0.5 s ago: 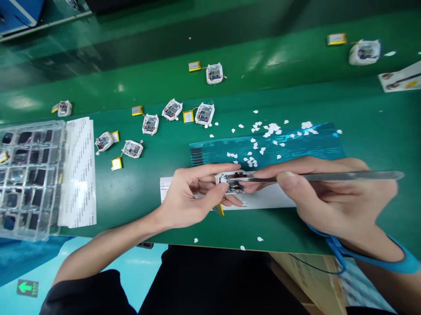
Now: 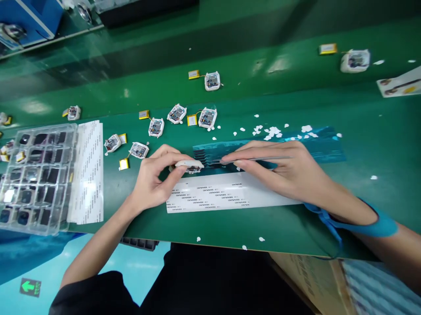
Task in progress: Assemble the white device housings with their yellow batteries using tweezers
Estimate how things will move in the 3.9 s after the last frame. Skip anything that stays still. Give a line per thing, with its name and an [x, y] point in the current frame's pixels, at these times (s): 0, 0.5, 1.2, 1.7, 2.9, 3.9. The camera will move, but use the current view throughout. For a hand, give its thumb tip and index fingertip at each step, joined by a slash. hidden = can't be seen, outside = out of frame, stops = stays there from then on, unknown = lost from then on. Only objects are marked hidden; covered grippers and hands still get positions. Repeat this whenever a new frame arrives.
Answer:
white device housing with attached yellow battery: [189, 166] [204, 173] [190, 139] [187, 147] [190, 149] [196, 155]
metal tweezers: [252, 159] [258, 176] [270, 201] [241, 200] [244, 194] [253, 192]
left hand: [188, 166]/[198, 164] [206, 178]/[211, 175] [192, 138]/[192, 151] [197, 146]/[180, 159] [197, 150]/[190, 138] [204, 155]/[198, 143]
right hand: [237, 162]/[221, 163] [244, 171]/[224, 168] [250, 181]/[229, 177] [240, 190]/[214, 184] [238, 182]/[212, 174] [245, 180]/[220, 174]

